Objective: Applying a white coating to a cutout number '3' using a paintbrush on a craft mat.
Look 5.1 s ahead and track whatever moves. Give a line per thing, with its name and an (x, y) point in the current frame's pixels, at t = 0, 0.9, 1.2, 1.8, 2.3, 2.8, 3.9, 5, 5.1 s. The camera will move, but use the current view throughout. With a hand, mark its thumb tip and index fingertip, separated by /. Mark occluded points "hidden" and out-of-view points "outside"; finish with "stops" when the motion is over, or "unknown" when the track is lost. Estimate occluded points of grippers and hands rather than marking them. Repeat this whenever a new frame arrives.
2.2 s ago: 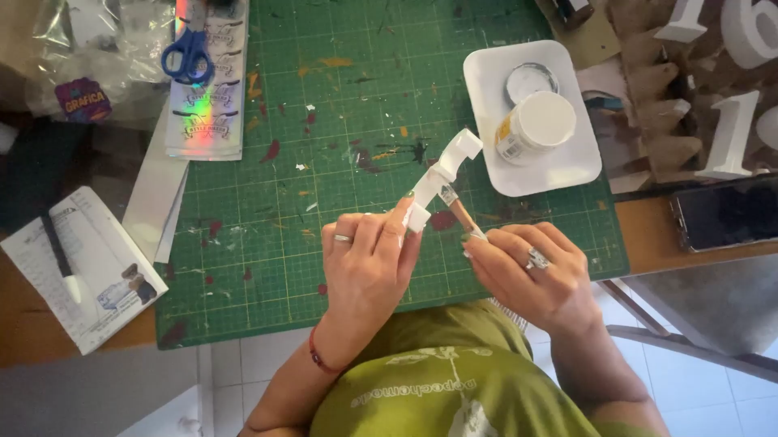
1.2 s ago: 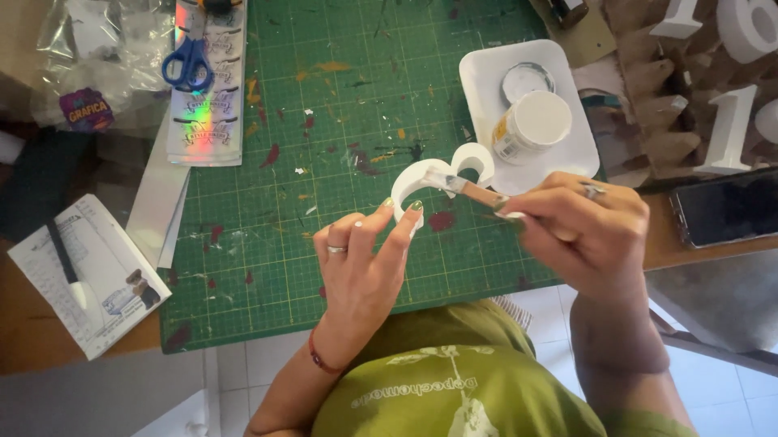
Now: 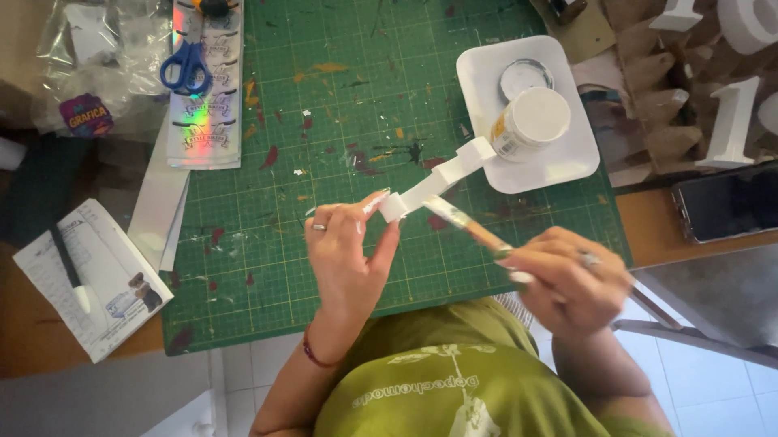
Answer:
white cutout number 3: (436, 181) (441, 176) (437, 177) (420, 169) (428, 178) (427, 177) (381, 177) (376, 151) (374, 149)
wooden-handled paintbrush: (481, 234) (447, 226) (450, 228) (462, 234) (432, 225) (430, 237) (428, 231) (450, 206) (447, 201)
left hand: (392, 217)/(381, 211) (397, 220)/(378, 222) (397, 220)/(380, 218) (378, 216)/(364, 202) (385, 218)/(375, 197) (380, 215)/(369, 195) (381, 216)/(363, 213) (377, 213)/(366, 205) (380, 212)/(368, 208)
right hand: (520, 275)/(512, 266) (464, 261)/(454, 253) (468, 268)/(460, 258) (492, 280)/(481, 262) (453, 262)/(445, 247) (449, 272)/(442, 260) (460, 261)/(445, 246) (473, 245)/(463, 242) (469, 245)/(461, 236)

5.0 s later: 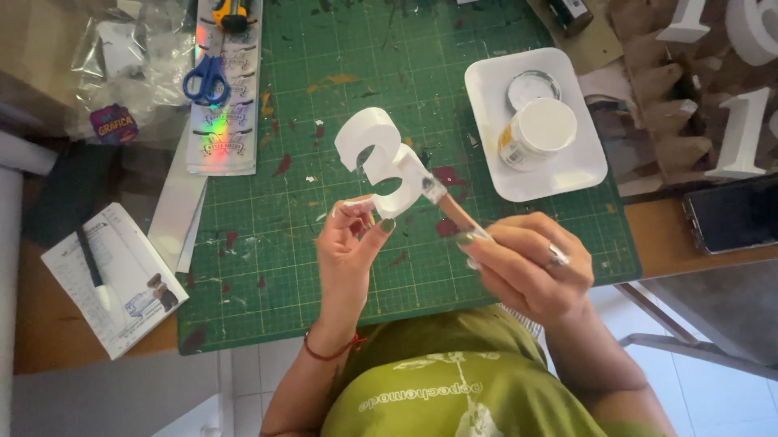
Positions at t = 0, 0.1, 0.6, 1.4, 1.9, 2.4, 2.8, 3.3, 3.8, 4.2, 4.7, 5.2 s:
white cutout number 3: (387, 161) (385, 159) (377, 151) (387, 156) (405, 164) (418, 173) (428, 178) (419, 173) (427, 180) (432, 176) (423, 166) (420, 162)
wooden-handled paintbrush: (458, 215) (455, 210) (483, 224) (490, 221) (505, 219) (519, 202) (522, 203) (521, 198) (512, 183) (501, 219) (476, 215) (480, 218)
left hand: (387, 221)/(376, 214) (389, 220)/(378, 216) (382, 216)/(376, 213) (387, 224)/(380, 219) (384, 222)/(385, 221) (384, 225)/(387, 220) (387, 227)/(391, 214) (384, 226)/(389, 216) (393, 228)/(397, 219) (390, 231)/(382, 214) (387, 231)/(379, 221) (386, 228)/(375, 226)
right hand: (480, 253)/(470, 250) (477, 253)/(469, 245) (538, 270)/(518, 262) (542, 256)/(519, 249) (571, 248)/(544, 246) (593, 217)/(565, 220) (591, 214)/(566, 214) (595, 212)/(567, 215) (570, 188)/(549, 200) (548, 240)/(531, 245) (497, 258)/(492, 250) (502, 260)/(497, 254)

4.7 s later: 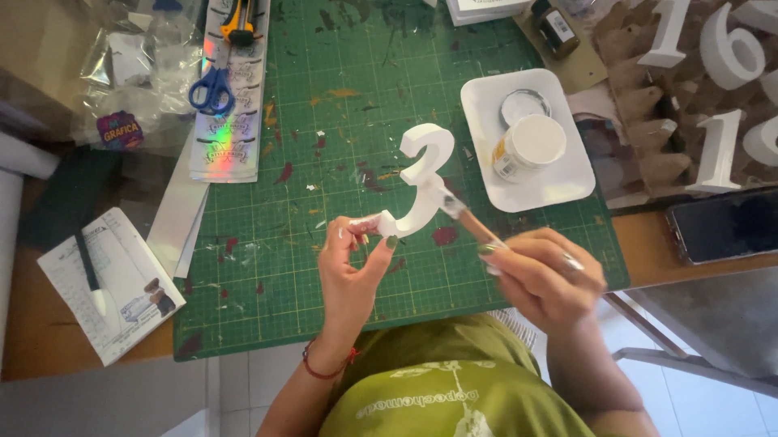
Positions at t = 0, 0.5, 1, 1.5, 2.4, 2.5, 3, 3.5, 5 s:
wooden-handled paintbrush: (474, 226) (478, 228) (465, 226) (497, 208) (488, 225) (490, 221) (496, 211) (484, 209) (474, 233)
right hand: (494, 266)/(489, 259) (498, 268)/(493, 263) (485, 267)/(478, 261) (519, 255)/(515, 247) (519, 270)/(510, 259) (515, 266)/(509, 256) (533, 236)/(517, 231) (500, 238)/(495, 231) (516, 263)/(498, 251)

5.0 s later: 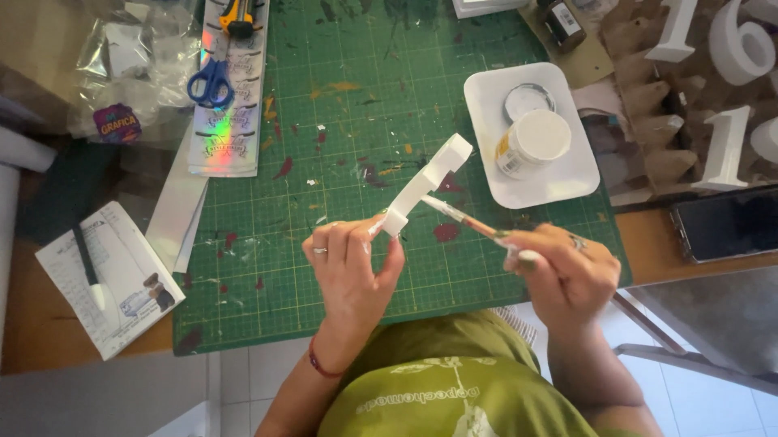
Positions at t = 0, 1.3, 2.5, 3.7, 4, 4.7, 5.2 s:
wooden-handled paintbrush: (479, 227) (444, 227) (464, 221) (470, 215) (490, 199) (510, 215) (483, 189)
left hand: (388, 237)/(379, 231) (389, 227)/(381, 213) stops
right hand: (522, 257)/(503, 245) (458, 252)/(450, 249) (480, 246)/(470, 250) (497, 242)/(487, 239) (517, 228)/(507, 226) (546, 240)/(535, 235) (512, 202)/(501, 198)

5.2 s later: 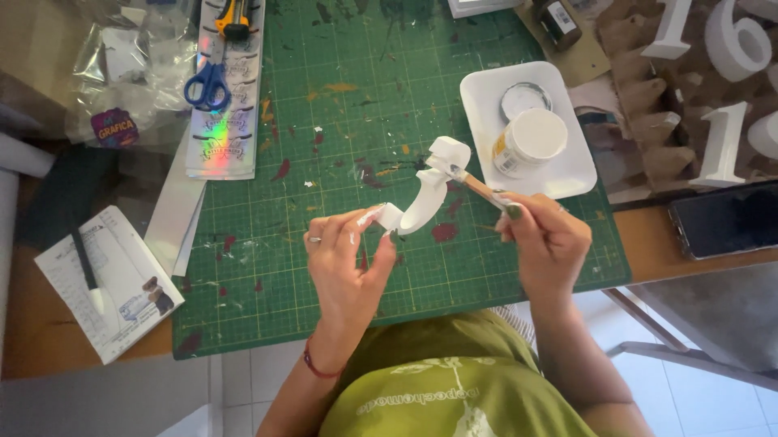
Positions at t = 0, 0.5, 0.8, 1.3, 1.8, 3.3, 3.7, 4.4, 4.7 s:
white cutout number 3: (429, 185) (429, 183) (427, 183) (418, 181) (412, 173) (365, 149) (386, 157) (407, 177) (402, 187)
wooden-handled paintbrush: (481, 191) (481, 189) (484, 193) (469, 197) (489, 205) (444, 248) (456, 233) (472, 223) (478, 227)
left hand: (388, 235)/(380, 216) (384, 231)/(378, 215) (383, 231)/(375, 216) (388, 231)/(377, 214) (370, 226)/(362, 208) (382, 214)/(376, 200) (392, 224)/(399, 212) (395, 240)/(409, 220) (392, 242)/(411, 227)
right hand: (510, 204)/(499, 200) (507, 207)/(496, 200) (510, 212)/(500, 205) (492, 221)/(477, 222) (512, 231)/(503, 234) (477, 277)/(465, 273) (487, 265)/(475, 256) (513, 217)/(507, 224) (527, 210)/(518, 220)

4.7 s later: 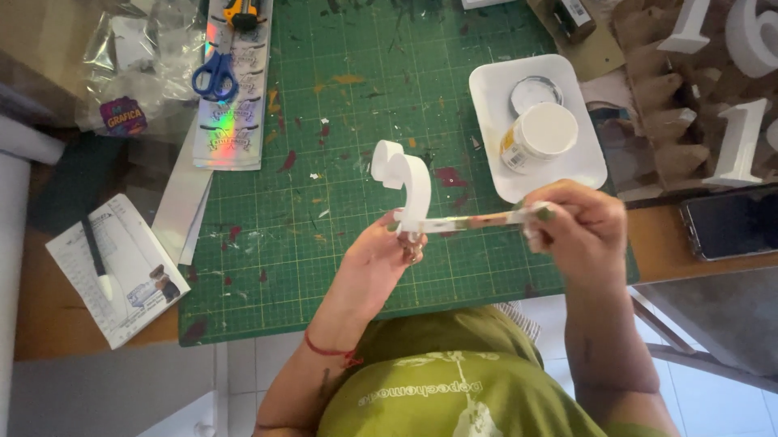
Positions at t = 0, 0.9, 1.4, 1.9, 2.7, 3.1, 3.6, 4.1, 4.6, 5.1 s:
white cutout number 3: (407, 178) (402, 179) (388, 170) (382, 168) (373, 181) (370, 188) (365, 188) (367, 185) (368, 187) (366, 194)
wooden-handled paintbrush: (484, 221) (449, 241) (479, 232) (476, 237) (462, 246) (469, 247) (475, 245) (469, 243) (463, 255) (459, 249)
left hand: (396, 234)/(416, 220) (400, 238)/(424, 212) (400, 233)/(413, 215) (403, 226)/(408, 215) (397, 224)/(409, 213) (396, 221)/(403, 218) (404, 225)/(400, 224) (394, 223)/(403, 211) (392, 219)/(395, 218) (394, 223)/(398, 219)
right hand: (534, 204)/(525, 214) (474, 273)/(465, 266) (515, 263)/(501, 258) (512, 269)/(500, 263) (508, 263)/(480, 264) (518, 269)/(490, 270) (518, 263)/(506, 265) (528, 255)/(495, 259) (519, 267)/(483, 270) (496, 268)/(477, 269)

